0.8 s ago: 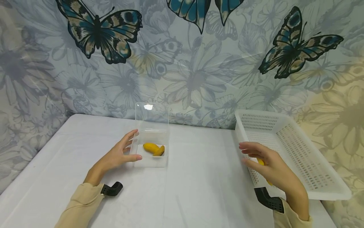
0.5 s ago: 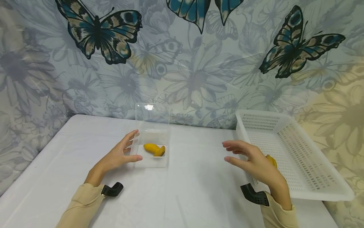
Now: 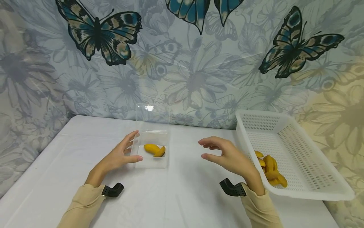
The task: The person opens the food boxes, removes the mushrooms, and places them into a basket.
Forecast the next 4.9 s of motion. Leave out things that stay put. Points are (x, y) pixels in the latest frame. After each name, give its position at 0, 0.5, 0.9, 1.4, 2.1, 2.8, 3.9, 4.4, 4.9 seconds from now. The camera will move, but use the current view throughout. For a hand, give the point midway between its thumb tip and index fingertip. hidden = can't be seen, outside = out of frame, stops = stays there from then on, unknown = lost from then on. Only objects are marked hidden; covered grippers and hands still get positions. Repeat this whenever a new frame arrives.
yellow mushroom: (155, 150) (155, 150) (155, 150) (155, 150) (155, 150) (152, 149) (150, 148) (152, 143) (154, 139)
right hand: (205, 151) (190, 148) (182, 145) (171, 141) (157, 146) (156, 152) (154, 152) (157, 146) (160, 143)

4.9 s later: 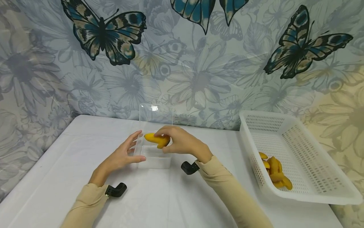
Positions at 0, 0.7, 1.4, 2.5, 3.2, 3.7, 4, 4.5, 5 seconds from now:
yellow mushroom: (158, 139) (174, 135) (202, 134) (252, 144) (274, 155) (275, 170) (273, 171) stops
right hand: (164, 143) (181, 139) (209, 140) (259, 151) (281, 159) (279, 172) (277, 172) (278, 166) (267, 162)

